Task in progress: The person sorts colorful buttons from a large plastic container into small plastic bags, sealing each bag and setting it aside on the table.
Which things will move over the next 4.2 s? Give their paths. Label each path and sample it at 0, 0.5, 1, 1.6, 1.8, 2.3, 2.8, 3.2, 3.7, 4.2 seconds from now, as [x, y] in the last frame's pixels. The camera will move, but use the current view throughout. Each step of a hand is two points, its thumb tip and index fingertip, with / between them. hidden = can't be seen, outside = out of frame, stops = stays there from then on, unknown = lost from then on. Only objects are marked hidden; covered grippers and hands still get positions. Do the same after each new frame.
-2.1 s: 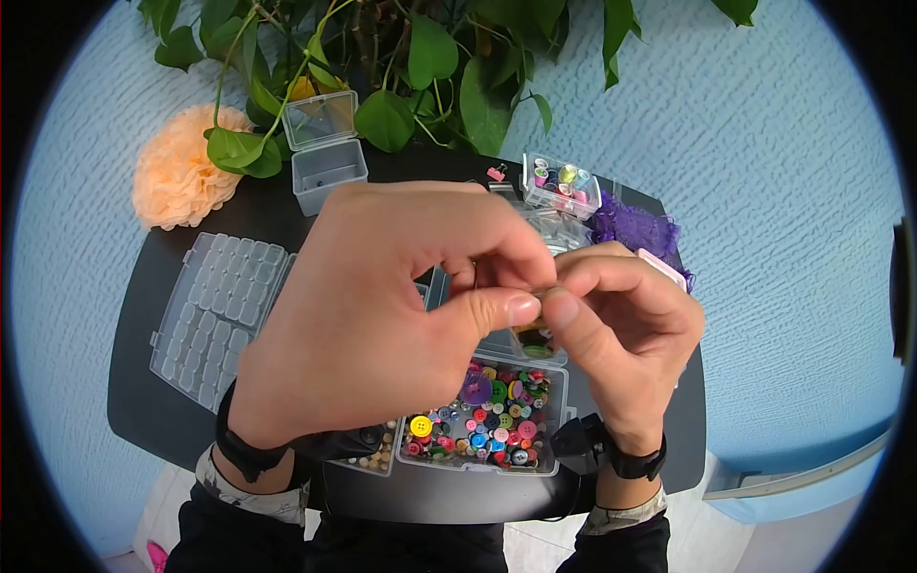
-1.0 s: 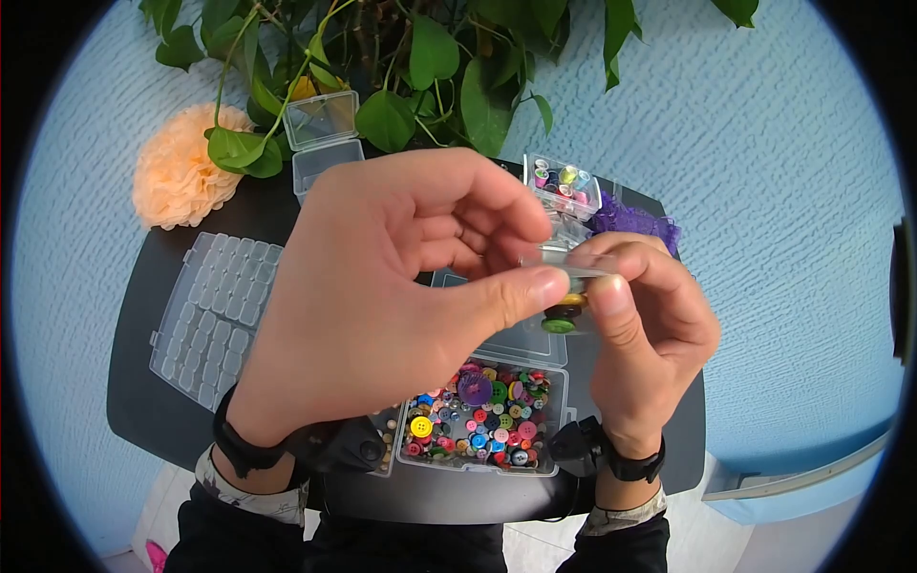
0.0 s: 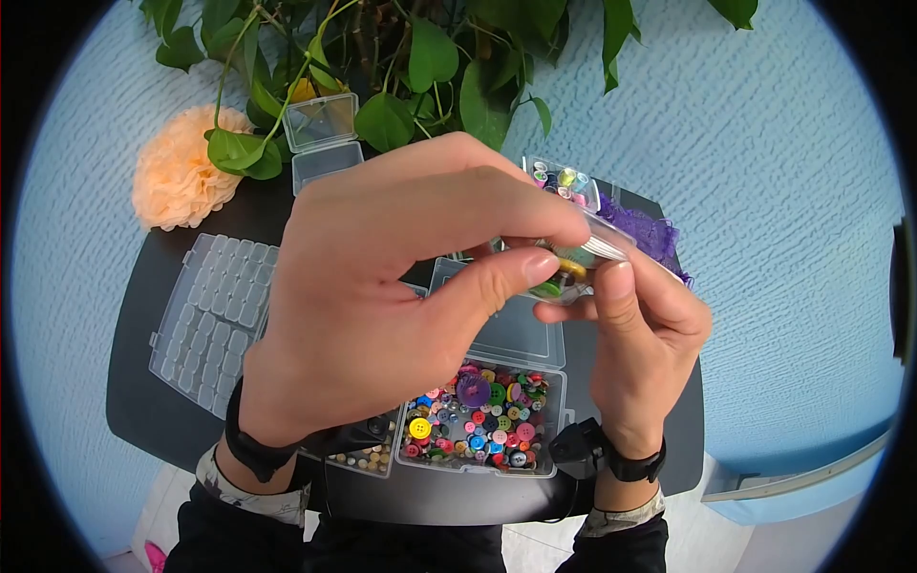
small clear bag with green and yellow buttons: [576, 265] [576, 264] [558, 279] [553, 286] [546, 290] [527, 288] [544, 294] [526, 301] [565, 290] [564, 291]
left hand: [527, 269]/[557, 230] [533, 276]/[572, 224] [527, 298]/[538, 242] [534, 309]/[560, 259] [538, 320]/[568, 273] [513, 310]/[539, 274] [511, 289]/[519, 267] [516, 272]/[509, 259] [522, 311]/[524, 287] [514, 307]/[528, 280]
right hand: [617, 259]/[574, 216] [600, 271]/[587, 222] [591, 272]/[563, 236] [589, 282]/[562, 243] [588, 281]/[559, 244] [554, 294]/[538, 255] [570, 292]/[555, 250] [555, 299]/[556, 253] [591, 270]/[558, 247] [588, 278]/[552, 247]

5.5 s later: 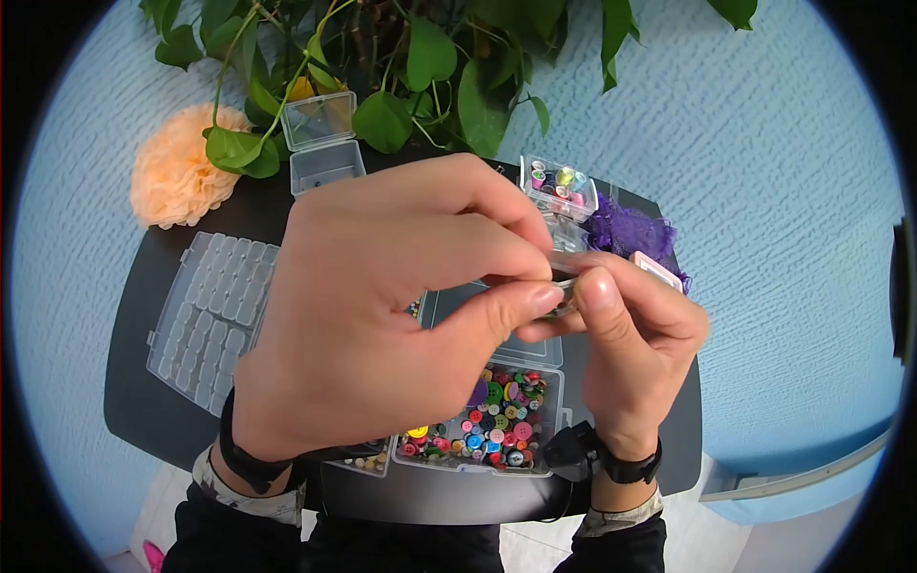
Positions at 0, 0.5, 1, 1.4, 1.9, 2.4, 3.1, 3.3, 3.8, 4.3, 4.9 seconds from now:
small clear bag with green and yellow buttons: [560, 294] [565, 291] [553, 310] [556, 327] [530, 328] [547, 288] [554, 328] [544, 331] [554, 356] [646, 368] [667, 368]
left hand: [517, 293]/[526, 277] [517, 294]/[523, 290] [526, 283]/[522, 277] [541, 288]/[536, 274] [521, 281]/[530, 259] [523, 267]/[538, 217] [532, 315]/[519, 299] [530, 313]/[514, 293] [537, 339]/[543, 313] [511, 331]/[508, 314] [501, 324]/[496, 313]
right hand: [585, 283]/[562, 246] [558, 302]/[557, 258] [556, 302]/[557, 268] [575, 312]/[577, 276] [541, 320]/[552, 278] [573, 293]/[576, 261] [563, 297]/[570, 292] [558, 308]/[564, 284] [566, 319]/[574, 314] [666, 376]/[657, 375] [675, 379]/[676, 367]

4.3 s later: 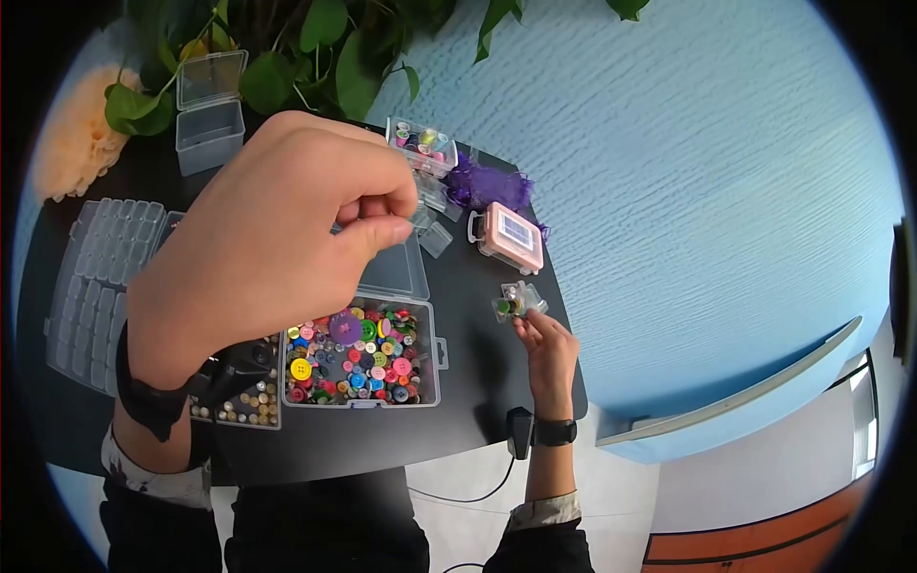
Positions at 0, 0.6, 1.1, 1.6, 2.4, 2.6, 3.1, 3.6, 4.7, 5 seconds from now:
small clear bag with green and yellow buttons: [513, 304] [538, 301] stops
small clear zip bag: hidden hidden hidden hidden [429, 152] [442, 147] [435, 166] [428, 179] [435, 134] [426, 133]
left hand: [381, 233]/[378, 214] [371, 233]/[367, 220] [345, 217]/[339, 206] [352, 209]/[336, 204] [419, 139]/[420, 121] [428, 158]/[422, 115] [417, 165]/[425, 139] [415, 176]/[417, 158] [405, 177]/[435, 143] [400, 179]/[434, 143]
right hand: [534, 309]/[525, 311] [543, 309]/[543, 300] [424, 247]/[449, 217] [438, 252]/[439, 230] [450, 203]/[446, 161] [431, 196]/[467, 116] [419, 200]/[458, 128] [424, 221]/[437, 139] [424, 187]/[429, 159] [421, 185]/[426, 165]

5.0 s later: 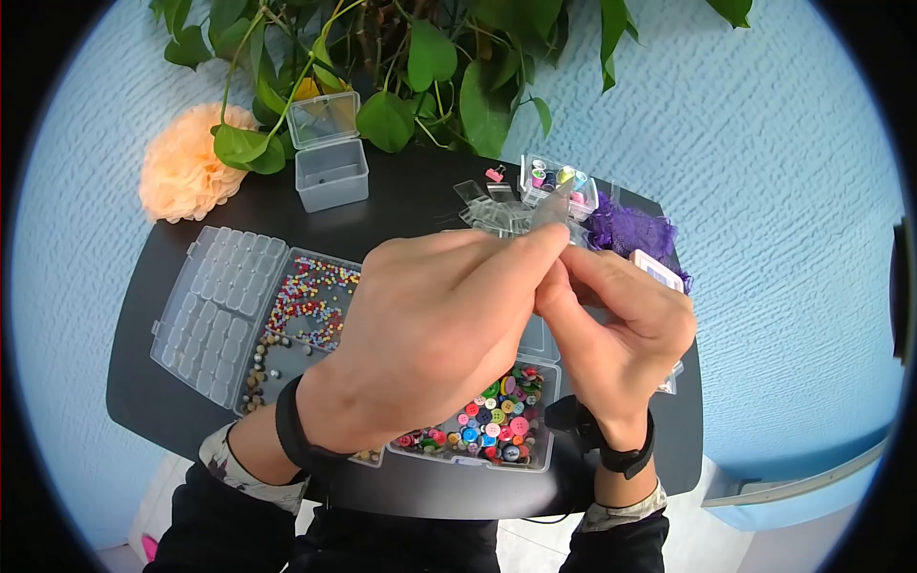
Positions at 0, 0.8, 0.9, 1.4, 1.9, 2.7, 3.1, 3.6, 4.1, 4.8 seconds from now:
small clear zip bag: [553, 211] [550, 263] [541, 266] [528, 282] [528, 271] [522, 269] [557, 282] [538, 276] [523, 279] [534, 274]
left hand: [524, 265]/[560, 230] [530, 276]/[531, 220] [529, 285]/[532, 233] [515, 298]/[512, 264] [540, 269]/[522, 249] [534, 281]/[516, 257] [555, 300]/[544, 269] [538, 290]/[538, 269] [526, 291]/[522, 268] [526, 276]/[518, 252]
right hand: [549, 268]/[555, 245] [548, 299]/[563, 222] [544, 301]/[557, 230] [532, 310]/[538, 256] [537, 299]/[560, 222] [524, 313]/[553, 239] [600, 281]/[587, 258] [564, 323]/[567, 230] [515, 312]/[535, 242] [535, 310]/[549, 235]

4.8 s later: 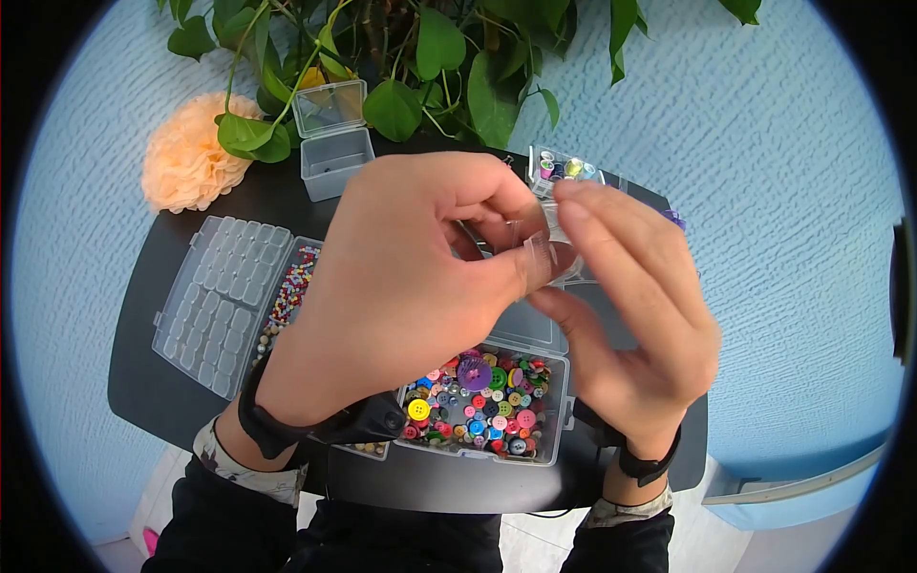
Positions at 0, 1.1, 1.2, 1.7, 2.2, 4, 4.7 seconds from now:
small clear zip bag: [545, 255] [534, 270] [538, 271] [532, 271] [525, 263] [518, 267] [517, 267]
left hand: [536, 258]/[528, 233] [548, 282]/[531, 250] [544, 280]/[524, 250] [535, 279]/[512, 245] [535, 271]/[510, 238] [520, 268]/[498, 245] [520, 266]/[501, 244]
right hand: [545, 294]/[561, 212] [524, 306]/[550, 226] [524, 305]/[547, 226] [527, 311]/[550, 227] [515, 309]/[539, 216] [525, 304]/[531, 230] [520, 302]/[532, 229]

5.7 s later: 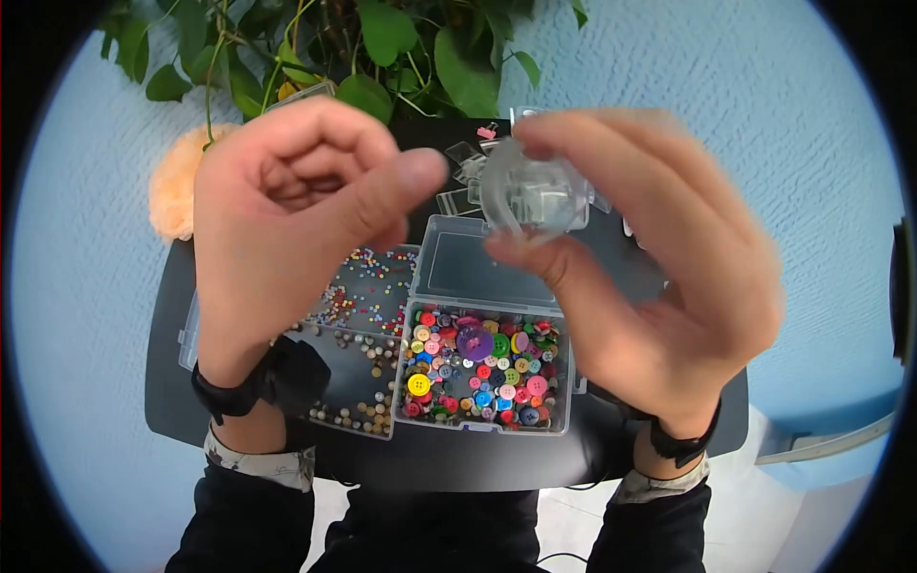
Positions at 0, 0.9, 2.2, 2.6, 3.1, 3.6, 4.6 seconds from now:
small clear zip bag: [530, 192] [600, 191] [522, 266] [521, 283] [520, 270] [528, 267] [524, 260]
pinch of pink and blue buttons: hidden hidden [491, 245] [536, 295] [522, 278] [540, 278] [532, 269]
left hand: [433, 192]/[397, 182] [450, 384]/[458, 348] [487, 278]/[505, 233] [502, 287]/[508, 253] [524, 236]/[513, 211] [476, 376]/[504, 350] [458, 268]/[464, 229]
right hand: [534, 237]/[546, 141] [586, 236]/[622, 150] [499, 322]/[490, 225] [500, 329]/[492, 243] [504, 313]/[529, 256] [523, 315]/[527, 238] [515, 308]/[518, 227]

